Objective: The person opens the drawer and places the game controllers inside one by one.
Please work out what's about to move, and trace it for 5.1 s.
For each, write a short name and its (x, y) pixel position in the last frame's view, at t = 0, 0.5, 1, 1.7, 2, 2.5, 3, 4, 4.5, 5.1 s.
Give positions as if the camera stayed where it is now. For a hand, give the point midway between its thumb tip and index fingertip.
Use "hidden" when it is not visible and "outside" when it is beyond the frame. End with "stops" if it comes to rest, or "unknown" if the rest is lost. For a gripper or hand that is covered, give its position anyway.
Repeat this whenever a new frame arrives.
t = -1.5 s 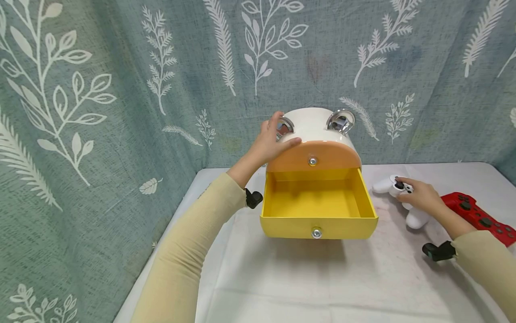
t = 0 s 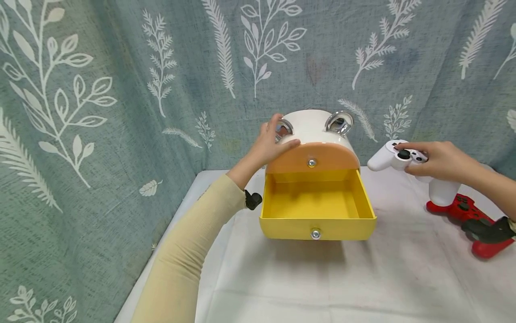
white game controller: (415, 162) (405, 157) (381, 156) (335, 171) (323, 180) (317, 188) (316, 195) (317, 199) stops
right hand: (390, 159) (378, 154) (353, 154) (310, 170) (299, 181) (293, 190) (292, 196) (293, 201) stops

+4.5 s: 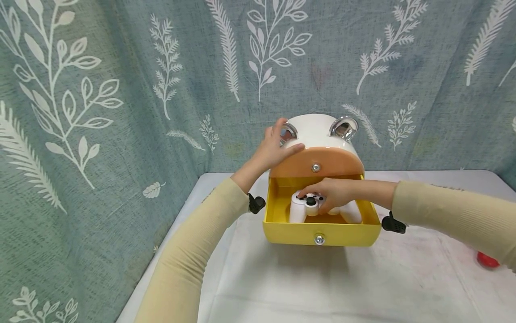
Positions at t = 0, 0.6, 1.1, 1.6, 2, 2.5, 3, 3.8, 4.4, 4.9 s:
yellow drawer: (321, 219) (321, 219) (321, 219) (321, 219) (321, 219) (321, 219) (321, 219) (322, 218) (318, 202) (317, 193)
right hand: (298, 205) (299, 204) (302, 197) (305, 215) (308, 228) (313, 244) (304, 245) (304, 240) (299, 215) (300, 202)

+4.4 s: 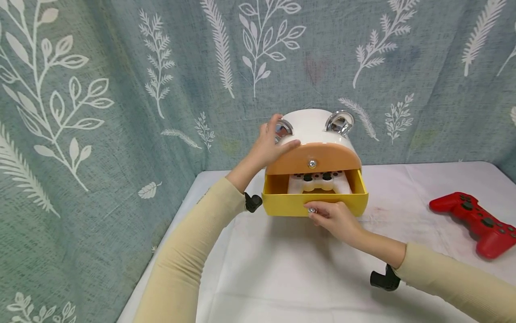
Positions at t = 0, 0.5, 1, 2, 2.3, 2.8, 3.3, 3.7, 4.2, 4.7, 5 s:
yellow drawer: (314, 199) (313, 190) (313, 185) stops
right hand: (296, 212) (296, 199) (296, 191) (296, 189) (296, 189) (299, 186) (295, 167) stops

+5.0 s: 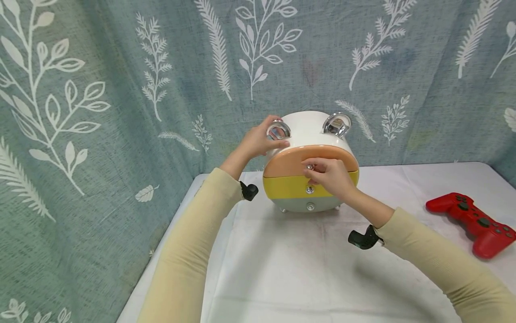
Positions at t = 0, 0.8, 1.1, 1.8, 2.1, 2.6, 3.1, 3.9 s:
orange drawer: (310, 161) (310, 169) (312, 173) (313, 181) (314, 184) (314, 188) stops
right hand: (292, 170) (292, 180) (295, 185) (298, 204) (299, 210) (298, 217) (299, 221) (329, 209)

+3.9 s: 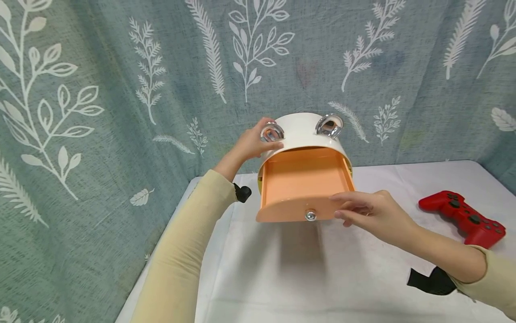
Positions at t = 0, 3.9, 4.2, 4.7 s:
red game controller: (464, 214) hidden (457, 182) (439, 169)

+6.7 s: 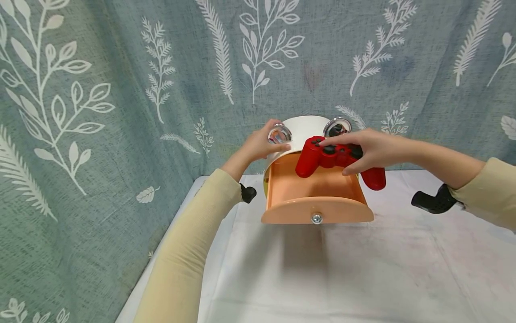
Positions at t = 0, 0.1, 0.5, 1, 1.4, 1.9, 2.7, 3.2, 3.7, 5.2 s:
red game controller: (341, 155) (338, 156) (324, 162) (319, 174) (317, 180) (315, 176) stops
left hand: (278, 135) (278, 135) (277, 135) (277, 135) (277, 135) (277, 135) (277, 134) (267, 136) (262, 143) (265, 143)
right hand: (320, 161) (318, 163) (305, 169) (298, 179) (292, 180) (292, 175) (294, 177) (294, 178) (294, 178) (296, 172)

